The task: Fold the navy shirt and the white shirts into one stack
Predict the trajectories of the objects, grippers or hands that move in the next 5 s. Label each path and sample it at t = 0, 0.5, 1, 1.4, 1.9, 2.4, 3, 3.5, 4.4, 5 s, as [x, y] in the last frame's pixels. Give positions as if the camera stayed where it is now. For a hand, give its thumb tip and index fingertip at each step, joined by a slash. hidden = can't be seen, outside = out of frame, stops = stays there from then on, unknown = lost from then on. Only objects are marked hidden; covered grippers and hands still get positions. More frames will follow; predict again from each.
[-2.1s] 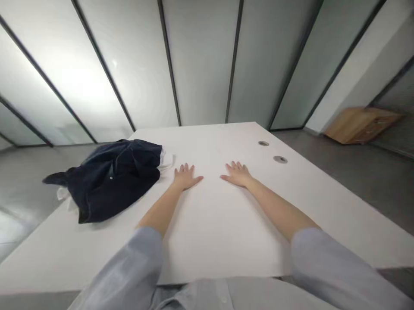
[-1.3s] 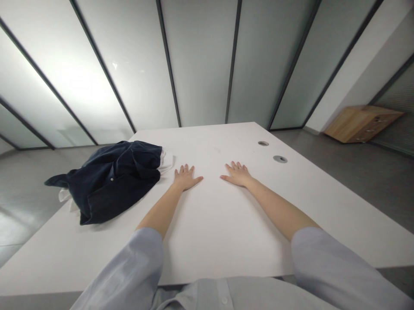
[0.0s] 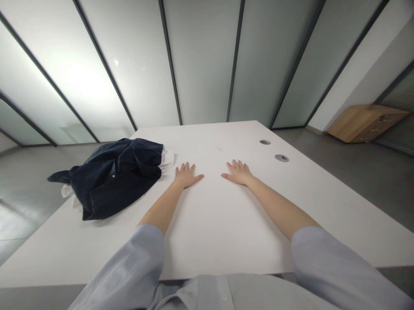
navy short-sleeved shirt: [115, 177] [115, 177] [115, 177] [115, 177] [115, 177] [115, 177] [115, 177] [111, 177] [151, 165] [214, 177]

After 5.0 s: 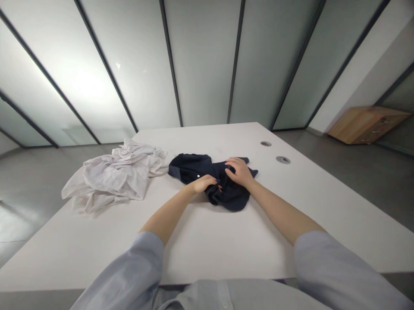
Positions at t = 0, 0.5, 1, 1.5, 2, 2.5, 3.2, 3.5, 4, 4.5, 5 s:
navy short-sleeved shirt: [215, 179] [222, 171] [220, 168] [211, 172] [223, 166] [217, 169] [221, 167] [221, 167] [218, 166] [218, 166] [219, 171]
left hand: [218, 182]/[221, 191] [204, 168]/[205, 169] [204, 176]/[204, 175] [193, 167]/[196, 172] [209, 180]/[210, 173] [191, 167]/[191, 166] [198, 172]/[198, 159] [196, 173]/[199, 158] [181, 165]/[182, 160] [201, 176]/[201, 170] [209, 177]/[206, 182]
right hand: [226, 169]/[223, 164] [230, 168]/[234, 163] [226, 169]/[227, 170] [220, 183]/[214, 179] [238, 166]/[241, 163] [230, 169]/[233, 170] [227, 174]/[226, 169] [225, 175]/[224, 168] [232, 169]/[234, 163] [231, 170]/[233, 164] [233, 168]/[235, 169]

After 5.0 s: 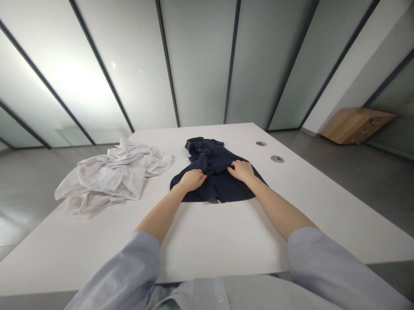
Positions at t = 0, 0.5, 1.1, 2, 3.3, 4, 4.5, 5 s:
navy short-sleeved shirt: [215, 171] [215, 173] [213, 178] [213, 179] [218, 192] [216, 200] stops
left hand: [206, 176]/[203, 182] [206, 181]/[194, 165] [205, 184]/[191, 174] [183, 164]/[170, 163] [186, 165]/[179, 160] [199, 159]/[193, 162] [191, 163]/[185, 157] [202, 171]/[199, 163]
right hand: [229, 168]/[232, 169] [225, 172]/[227, 164] [220, 174]/[228, 168] [228, 164]/[234, 164] [229, 164]/[234, 158] [216, 171]/[218, 167] [244, 158]/[245, 155] [217, 164]/[220, 166]

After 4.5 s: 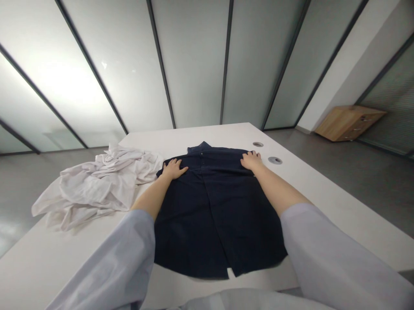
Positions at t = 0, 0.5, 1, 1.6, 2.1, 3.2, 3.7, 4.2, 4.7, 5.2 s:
left hand: [187, 167]/[181, 160] [198, 175]/[195, 167] [197, 166]/[189, 168] [200, 162]/[192, 159] [202, 166]/[195, 163] [196, 171]/[190, 166] [197, 173]/[192, 166] stops
right hand: [241, 159]/[242, 156] [214, 167]/[217, 169] [212, 160]/[215, 162] [207, 162]/[210, 158] [207, 166]/[213, 159] [229, 159]/[228, 155] [245, 161]/[255, 159] unknown

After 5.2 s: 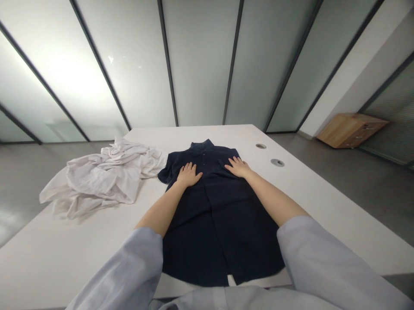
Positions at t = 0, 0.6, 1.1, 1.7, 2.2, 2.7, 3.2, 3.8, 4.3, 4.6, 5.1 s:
left hand: [202, 173]/[196, 166] [206, 177]/[199, 170] [182, 154]/[180, 155] [189, 150]/[184, 144] [188, 160]/[186, 156] [172, 157]/[168, 157] [163, 155]/[162, 153] [192, 138]/[193, 139] [200, 167]/[197, 161] [187, 160]/[182, 161] [181, 157]/[179, 153]
right hand: [224, 166]/[228, 160] [214, 168]/[216, 161] [218, 171]/[220, 164] [218, 170]/[219, 163] [222, 167]/[224, 160] stops

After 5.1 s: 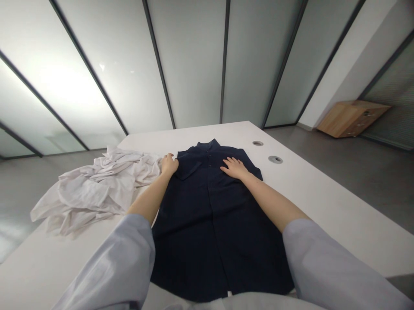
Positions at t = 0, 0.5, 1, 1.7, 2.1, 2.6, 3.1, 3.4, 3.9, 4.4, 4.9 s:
left hand: [176, 160]/[174, 156] [193, 170]/[189, 163] [188, 172]/[181, 167] [188, 172]/[184, 166] [187, 161]/[184, 156] [186, 161]/[185, 159] unknown

